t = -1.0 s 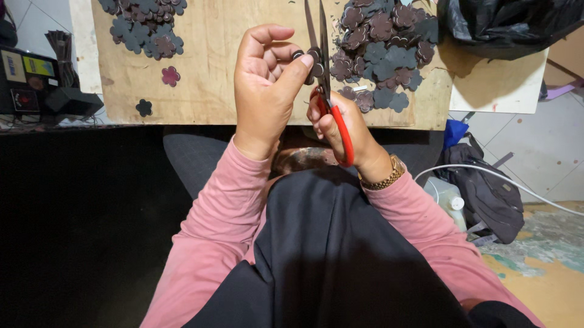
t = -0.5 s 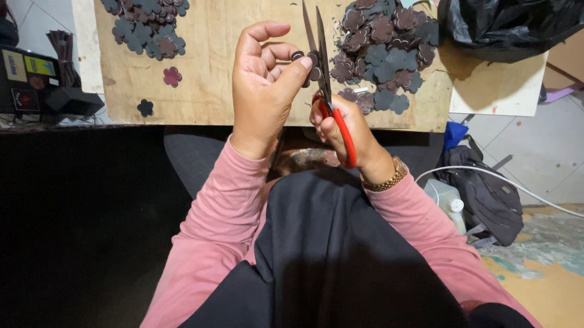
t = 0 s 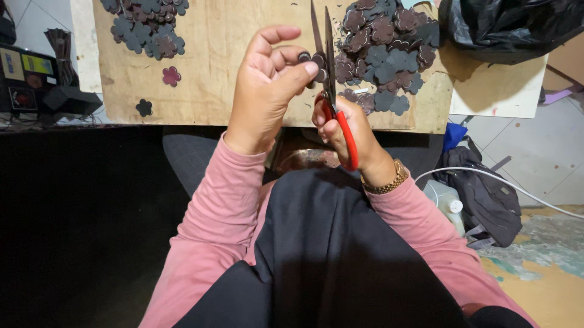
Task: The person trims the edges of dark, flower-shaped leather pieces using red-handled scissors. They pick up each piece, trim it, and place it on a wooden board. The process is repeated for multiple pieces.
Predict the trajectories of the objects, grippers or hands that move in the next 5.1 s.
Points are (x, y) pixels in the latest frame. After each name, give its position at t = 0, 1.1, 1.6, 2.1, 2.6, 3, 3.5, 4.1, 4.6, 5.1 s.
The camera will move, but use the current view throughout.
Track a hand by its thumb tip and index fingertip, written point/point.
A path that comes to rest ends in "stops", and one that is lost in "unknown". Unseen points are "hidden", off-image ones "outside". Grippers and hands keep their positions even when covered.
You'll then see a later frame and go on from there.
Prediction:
dark brown leather flower piece: (313, 67) (316, 69) (316, 68) (316, 66) (309, 67) (313, 65) (315, 61) (314, 64) (308, 57) (304, 54)
left hand: (311, 69)/(296, 36) (319, 68)/(304, 43) (318, 69)/(300, 36) (318, 67)/(297, 33) (313, 66)/(291, 28) (319, 75)/(306, 36) (318, 64)/(309, 57) (317, 67)/(307, 61) (309, 64)/(301, 52) (305, 61)/(292, 38)
right hand: (332, 127)/(317, 119) (331, 133)/(307, 109) (333, 131)/(308, 110) (334, 130)/(314, 116) (332, 129)/(317, 121) (331, 126)/(319, 117) (331, 129)/(314, 114) (330, 129)/(315, 117) (329, 130)/(316, 119) (328, 133)/(316, 124)

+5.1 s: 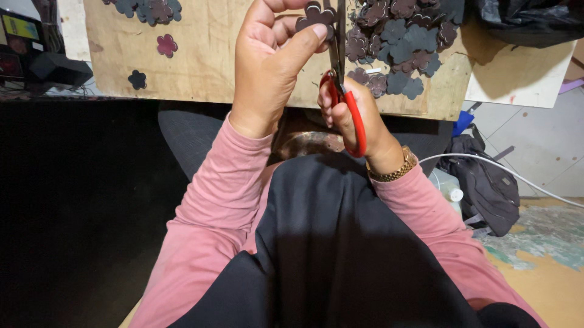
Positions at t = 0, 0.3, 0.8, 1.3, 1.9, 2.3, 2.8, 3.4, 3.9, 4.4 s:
red-handled scissors: (339, 76) (338, 75) (337, 76) (338, 75) (348, 74) (343, 77) (346, 73) (351, 78) (346, 83) (344, 86)
dark brown leather flower piece: (317, 22) (316, 19) (316, 20) (317, 23) (317, 22) (315, 28) (332, 28) (345, 50) (340, 55) (341, 58)
left hand: (318, 30)/(305, 2) (318, 29)/outside (319, 30)/outside (322, 35)/outside (312, 26)/(307, 20) (316, 29)/(311, 18) (321, 26)/(321, 16) (337, 44)/(326, 38) (335, 50)/(321, 41) (334, 50)/(317, 30)
right hand: (340, 113)/(325, 103) (339, 113)/(326, 106) (339, 114)/(326, 108) (340, 113)/(324, 100) (352, 112)/(323, 93) (344, 115)/(319, 80) (347, 111)/(317, 72) (349, 118)/(320, 84) (342, 121)/(319, 86) (351, 127)/(316, 90)

